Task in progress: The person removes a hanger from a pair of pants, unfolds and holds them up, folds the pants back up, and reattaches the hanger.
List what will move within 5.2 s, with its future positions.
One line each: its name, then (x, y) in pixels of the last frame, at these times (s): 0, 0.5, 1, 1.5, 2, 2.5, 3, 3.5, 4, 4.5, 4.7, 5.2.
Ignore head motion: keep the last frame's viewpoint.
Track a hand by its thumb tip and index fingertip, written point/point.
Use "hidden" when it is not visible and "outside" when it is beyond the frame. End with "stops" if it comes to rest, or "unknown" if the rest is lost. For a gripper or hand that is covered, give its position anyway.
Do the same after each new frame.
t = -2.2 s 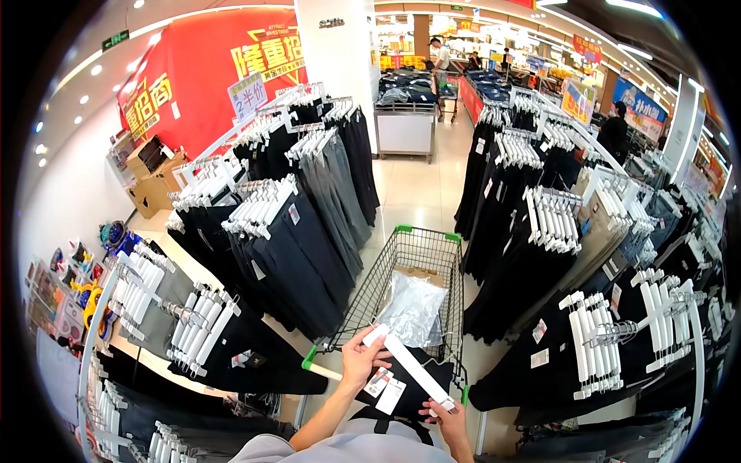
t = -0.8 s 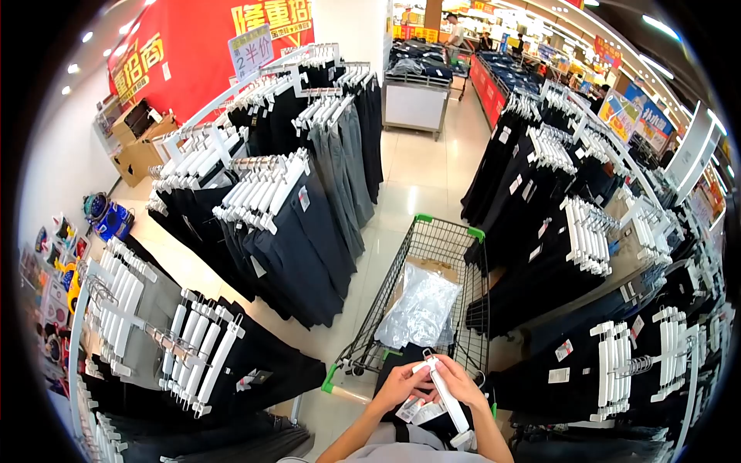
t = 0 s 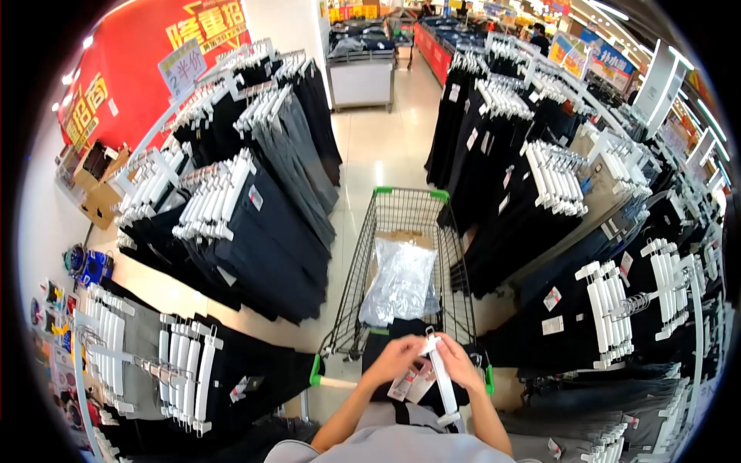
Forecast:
white clip hanger: (442, 380) (450, 377) (455, 370) (420, 323) (423, 324) (429, 326) (428, 326) (421, 320) (421, 317) (421, 318) (422, 318) (439, 325)
black pants with white tags: (399, 368) (404, 363) (408, 364) (423, 369) (422, 370) (422, 373) (422, 373) (415, 370) (415, 365) (415, 361) (416, 361) (421, 364)
left hand: (420, 341)/(430, 344) (367, 331)/(357, 340) (378, 328)/(379, 325) (382, 331)/(385, 328) (382, 330)/(383, 327) (384, 327)/(385, 317) (389, 327)/(391, 331) (383, 324)/(386, 324) (376, 327)/(382, 329) (377, 328)/(381, 328) (379, 327)/(377, 326) (443, 321)/(435, 306)
right hand: (436, 342)/(431, 334) (451, 339)/(443, 344) (450, 332)/(442, 342) (402, 319)/(405, 313) (400, 316)/(402, 309) (396, 319)/(398, 316) (461, 307)/(462, 303) (456, 338)/(457, 339) (462, 332)/(460, 329) (460, 327)/(457, 329) (459, 328)/(462, 327) (456, 341)/(459, 335)

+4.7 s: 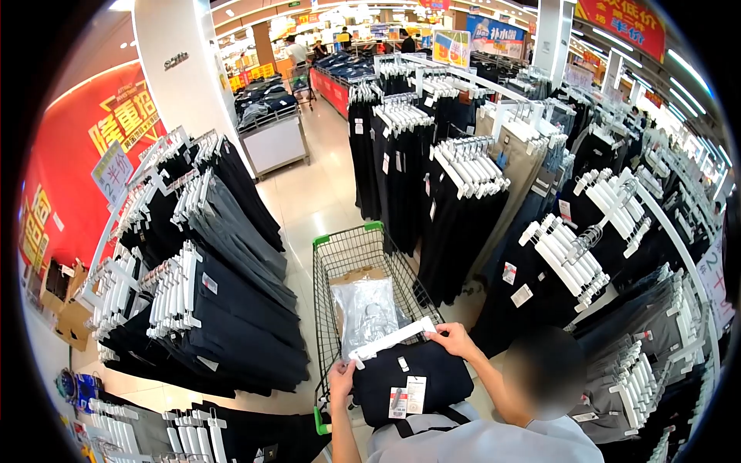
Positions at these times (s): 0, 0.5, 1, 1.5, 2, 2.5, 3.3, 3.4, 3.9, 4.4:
white clip hanger: (391, 339) (404, 338) (408, 339) (408, 336) (407, 339) (407, 341) (393, 350) (392, 351) (400, 348) (408, 344)
left hand: (357, 362)/(356, 362) (405, 333)/(394, 323) (418, 342)/(419, 334) (418, 339)/(417, 336) (422, 338)/(419, 329) (425, 343)/(425, 334) (421, 337)/(423, 335) (422, 339)/(423, 336) (425, 342)/(425, 338) (425, 345)/(426, 339)
right hand: (427, 334)/(430, 333) (426, 346)/(427, 340) (425, 349)/(426, 341) (436, 355)/(436, 346) (437, 350)/(438, 342) (438, 353)/(439, 344) (441, 346)/(441, 342) (439, 345)/(439, 341) (439, 348)/(438, 343) (437, 352)/(438, 345)

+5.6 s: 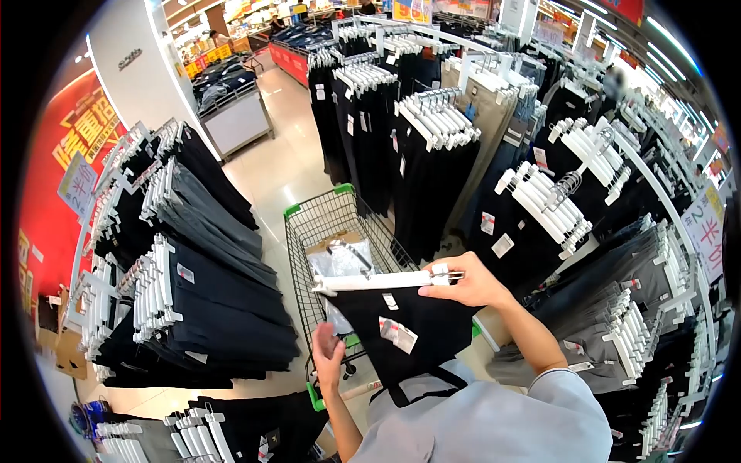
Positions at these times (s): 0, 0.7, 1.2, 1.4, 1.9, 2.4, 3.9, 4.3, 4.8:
white clip hanger: (382, 280) (631, 55) hidden hidden hidden (576, 210) (532, 221) (529, 216) (533, 214)
black pants with white tags: (405, 330) (525, 171) (617, 222) (652, 227) (648, 232) (532, 268) (493, 261) stops
shopping cart with green corners: (343, 264) (343, 264) (343, 264) (343, 264) (343, 264) (343, 264) (354, 294) (347, 292) (337, 283)
left hand: (343, 343)/(323, 324) (435, 313)/(397, 271) (509, 304)/(490, 261) (517, 272)/(516, 247) (527, 272)/(509, 246) (507, 319)/(498, 294) (329, 376)/(326, 377) (325, 367)/(327, 373) (322, 353)/(325, 362)
right hand: (424, 293)/(425, 277) (674, 91)/(656, 74) unknown

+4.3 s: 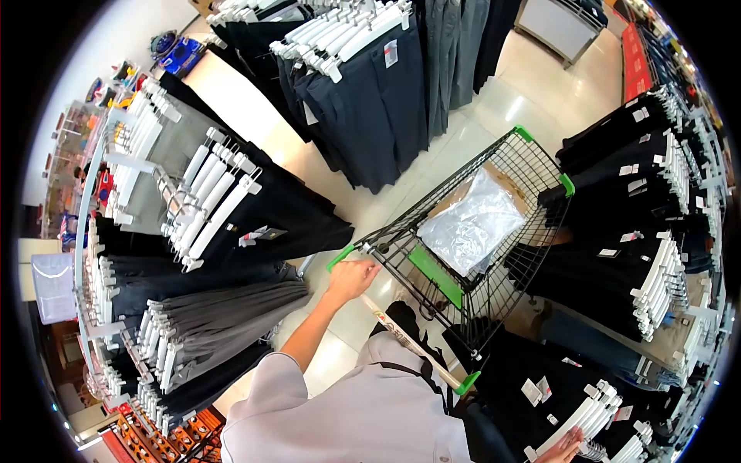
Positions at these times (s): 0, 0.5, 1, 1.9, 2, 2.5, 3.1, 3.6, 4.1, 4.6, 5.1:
white clip hanger: (572, 424) (573, 427) (586, 416) stops
shopping cart with green corners: (465, 237) (470, 226) (479, 214) (510, 164) (515, 162) (513, 150) (513, 141) (521, 141) stops
black pants with black tag: (579, 278) (579, 278) (579, 278) (579, 278) (579, 278) (579, 278) (579, 278) (579, 278) (579, 278) (580, 252) (579, 262)
left hand: (379, 267)/(373, 269) (393, 258)/(384, 262) (409, 251)/(398, 256) (475, 191)/(461, 196) (477, 183)/(461, 189) (470, 152)/(456, 154) (473, 138)/(462, 137) (489, 141)/(474, 141) (577, 182)/(572, 177) (615, 302)/(625, 287) (609, 286)/(609, 274)
right hand: (580, 441)/(582, 434) (578, 441)/(578, 440) (502, 337)/(505, 341) (569, 257)/(568, 263) (569, 251)/(568, 258) (565, 231)/(566, 235) (640, 299)/(641, 312) (649, 279)/(638, 295) (647, 284)/(637, 302) (647, 287)/(639, 303) (650, 291)/(642, 308)

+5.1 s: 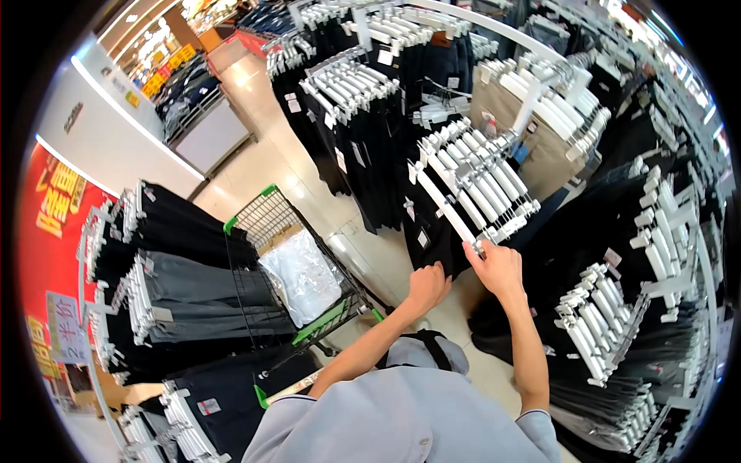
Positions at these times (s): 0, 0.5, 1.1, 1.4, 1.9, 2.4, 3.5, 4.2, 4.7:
black pants with black tag: (431, 241) (426, 253) (426, 252) (424, 257) (411, 263) (409, 248) (397, 223) (368, 150) (225, 122)
white clip hanger: (445, 206) (403, 198) (434, 196) (422, 185) (450, 209) stops
left hand: (449, 276)/(436, 272) (433, 280)/(421, 279) (425, 294)/(413, 292) (424, 287)/(414, 290) (419, 259)/(416, 274) (443, 254)/(430, 261) (311, 268)/(275, 261) (225, 198)/(237, 175) (60, 173)/(80, 159)
right hand: (467, 246)/(485, 257) (397, 197)/(407, 193) (405, 184)/(432, 190) (402, 173)/(424, 177) (384, 236)/(406, 223) (416, 267)/(423, 230) (380, 181)/(391, 175) outside/(307, 6) outside

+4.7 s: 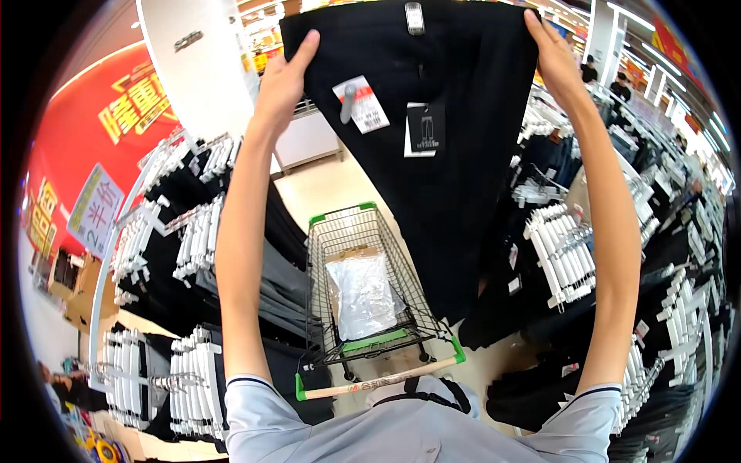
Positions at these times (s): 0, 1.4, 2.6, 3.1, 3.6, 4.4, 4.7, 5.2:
black pants with black tag: (428, 127) (286, 168) (342, 347) outside outside (428, 450) (399, 368) (397, 366)
left hand: (316, 39)/(327, 51) (143, 48)/(159, 52) (90, 294)/(107, 262) outside unknown
right hand: (529, 21)/(529, 23) outside (581, 112)/(520, 119) (638, 343)/(614, 323) outside (521, 395)/(508, 396) (444, 314)/(436, 319) (426, 316)/(431, 317)

